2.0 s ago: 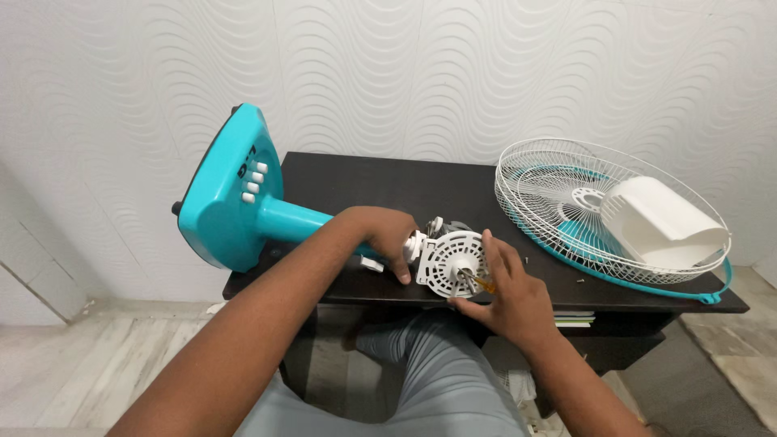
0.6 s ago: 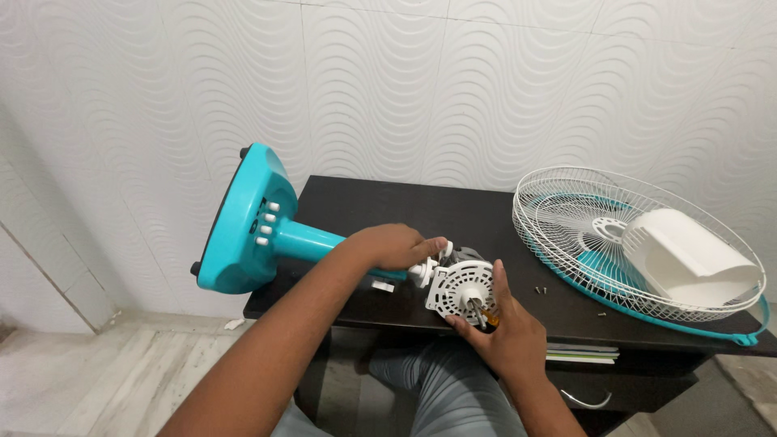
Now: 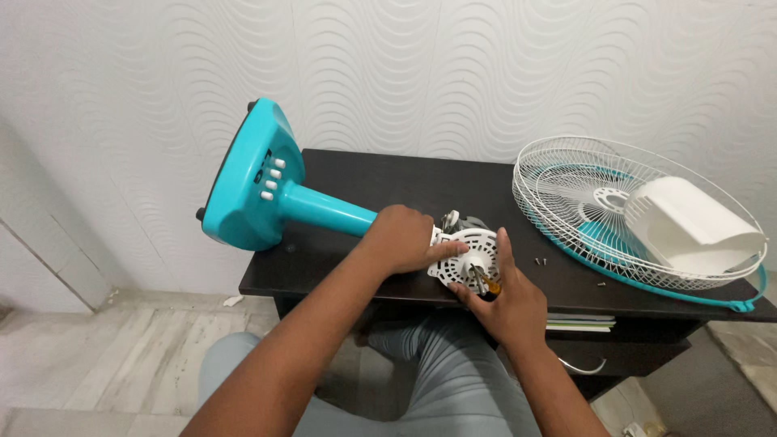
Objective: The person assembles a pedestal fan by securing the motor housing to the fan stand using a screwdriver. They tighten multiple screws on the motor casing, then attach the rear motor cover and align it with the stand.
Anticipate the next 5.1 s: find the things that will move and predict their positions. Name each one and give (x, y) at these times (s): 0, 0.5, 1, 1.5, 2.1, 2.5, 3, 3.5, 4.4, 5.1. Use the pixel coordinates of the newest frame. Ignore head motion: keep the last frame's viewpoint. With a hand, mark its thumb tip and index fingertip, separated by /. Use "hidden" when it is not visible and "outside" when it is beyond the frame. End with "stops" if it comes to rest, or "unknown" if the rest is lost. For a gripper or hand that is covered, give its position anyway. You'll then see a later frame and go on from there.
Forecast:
teal fan stand with motor and white vented plate: (318, 209) (315, 216) (312, 221) (312, 223) stops
yellow-handled screwdriver: (489, 284) (524, 289) (526, 282) (524, 277) (525, 278) (520, 273) (519, 283) (509, 285) stops
right hand: (452, 289)/(504, 229) (531, 293)/(545, 276) (527, 299)/(530, 275) (523, 289)/(524, 269) (523, 289)/(524, 267) (524, 287)/(527, 271) (526, 286)/(514, 288) (509, 300)/(518, 288) (523, 291)/(505, 300) (514, 285)/(504, 293)

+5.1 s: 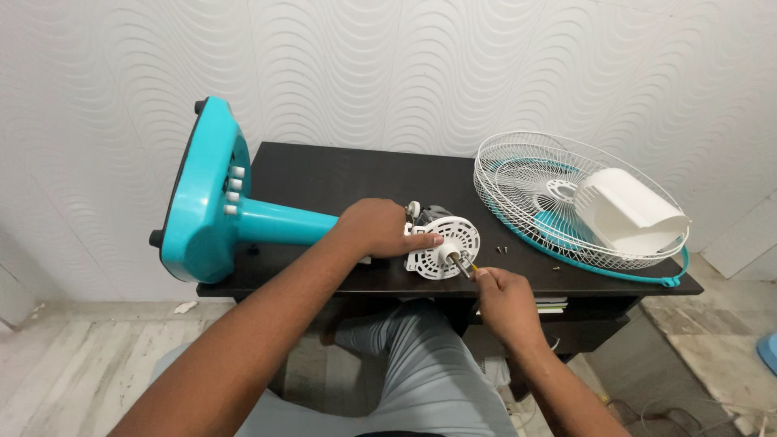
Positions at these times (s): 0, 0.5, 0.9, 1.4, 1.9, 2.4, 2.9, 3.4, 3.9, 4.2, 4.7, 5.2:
teal fan stand with motor and white vented plate: (277, 223) (278, 222) (278, 223) (279, 223) (280, 217) (280, 211) (277, 213) (280, 215) (280, 214) (282, 215) (286, 213) (288, 210)
yellow-handled screwdriver: (476, 271) (478, 268) (472, 267) (474, 264) (474, 276) (506, 265) hidden hidden hidden hidden (579, 296) (570, 269)
left hand: (440, 244)/(387, 240) (440, 242)/(394, 235) (439, 243)/(391, 238) (439, 242)/(389, 238) (438, 244)/(385, 241) (433, 218)/(390, 240) (431, 217)/(382, 241) (433, 207)/(397, 232) (433, 219)/(386, 249) (435, 218)/(395, 248) (436, 214)/(389, 247) (440, 212)/(391, 246)
right hand: (481, 271)/(471, 279) (480, 274)/(480, 273) (479, 288)/(481, 280) (477, 261)/(475, 275) (480, 277)/(471, 287) (478, 260)/(493, 248) (460, 241)/(449, 239) (465, 235)/(457, 233) (468, 236)/(462, 241) (474, 241)/(464, 243) (567, 289)/(567, 298) (565, 274)/(572, 267)

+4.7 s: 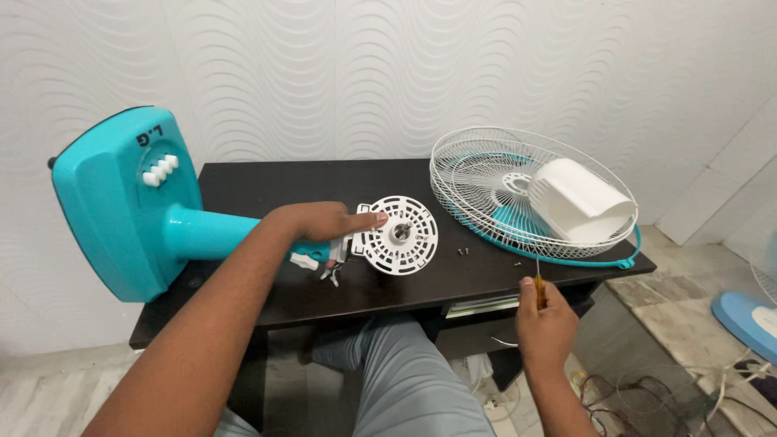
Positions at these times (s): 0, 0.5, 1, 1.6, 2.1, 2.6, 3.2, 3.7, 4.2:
yellow-handled screwdriver: (539, 286) (529, 259) (516, 273) (436, 270) (428, 268) (428, 268) (425, 278) (419, 272) (425, 272)
small metal screw: (517, 263) hidden hidden (407, 261) (400, 257) stops
left hand: (383, 219)/(339, 260) (386, 217)/(341, 258) (388, 221)/(345, 254) (390, 224)/(343, 253) (389, 226)/(348, 247) stops
right hand: (526, 281)/(529, 289) (525, 265)/(531, 258) (495, 272)/(504, 268) (407, 270)/(414, 260) (399, 263)/(407, 260) (396, 260)/(409, 263) (396, 267)/(403, 259) (399, 262)/(407, 257) (397, 264)/(408, 264)

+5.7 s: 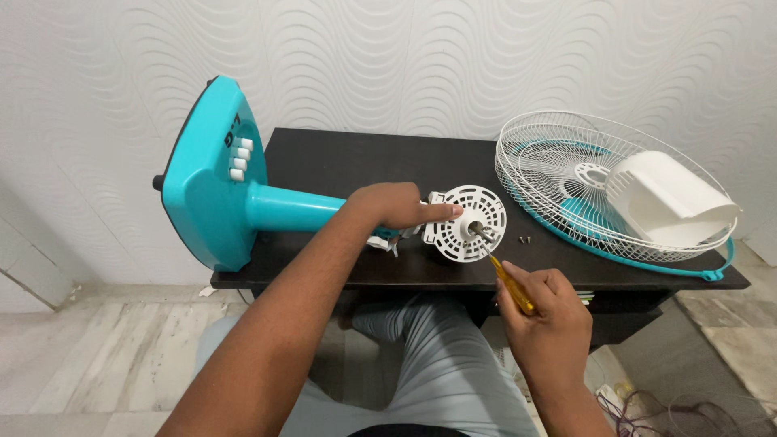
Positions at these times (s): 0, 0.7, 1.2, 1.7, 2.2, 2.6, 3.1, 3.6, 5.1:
yellow-handled screwdriver: (509, 282) (497, 279) (493, 279) (496, 277) (492, 280) (486, 272) (489, 279) (487, 283) (479, 279)
left hand: (459, 216)/(416, 220) (460, 216)/(415, 226) (460, 218)/(415, 226) (460, 219)/(416, 224) (463, 221)/(417, 225) (465, 224)/(420, 226) (464, 225)/(420, 224) (462, 228)/(417, 226) (462, 232)/(421, 227)
right hand: (499, 282)/(508, 261) (487, 283)/(495, 264) (484, 288)/(486, 267) (486, 285)/(489, 263) (484, 287)/(506, 268) (493, 275)/(501, 283) (486, 289)/(496, 281) (484, 284)/(487, 289) (488, 285)/(478, 288)

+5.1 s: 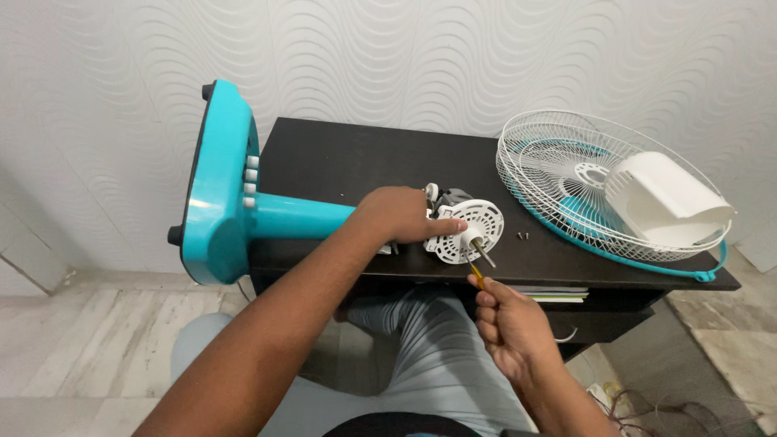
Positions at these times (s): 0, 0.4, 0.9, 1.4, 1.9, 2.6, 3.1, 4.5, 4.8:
yellow-handled screwdriver: (478, 278) (474, 275) (479, 277) (473, 269) (481, 279) (473, 275) (471, 268) (464, 262) (463, 265)
right hand: (487, 284)/(477, 287) (475, 294)/(486, 279) (492, 277)/(472, 279) (474, 282)/(480, 270) (480, 277)/(489, 274) (482, 276)/(469, 275) (473, 292)/(480, 269) (466, 285)/(474, 263) (466, 264)/(460, 261)

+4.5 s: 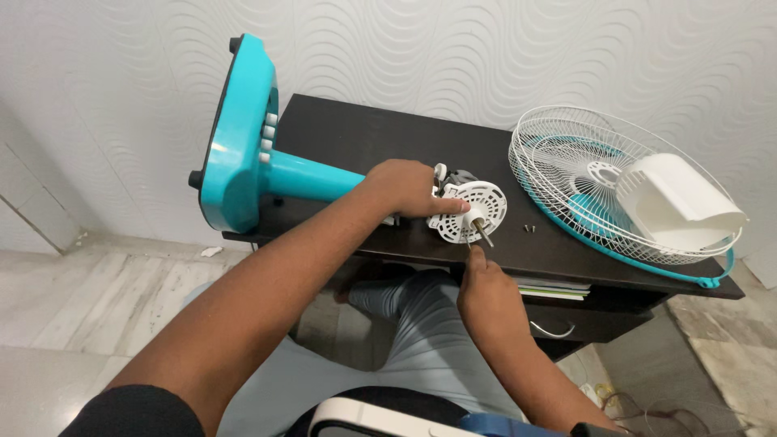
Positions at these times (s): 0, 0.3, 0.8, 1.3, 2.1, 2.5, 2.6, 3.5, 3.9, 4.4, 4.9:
right hand: (470, 270)/(479, 249) (472, 249)/(466, 246) (471, 257)/(471, 255) (467, 257)/(470, 247) (475, 253)/(458, 252) (469, 262)/(473, 242) (470, 261)/(474, 241) (471, 264)/(476, 245) (470, 264)/(475, 248) (468, 263)/(477, 249) (466, 254)/(471, 251)

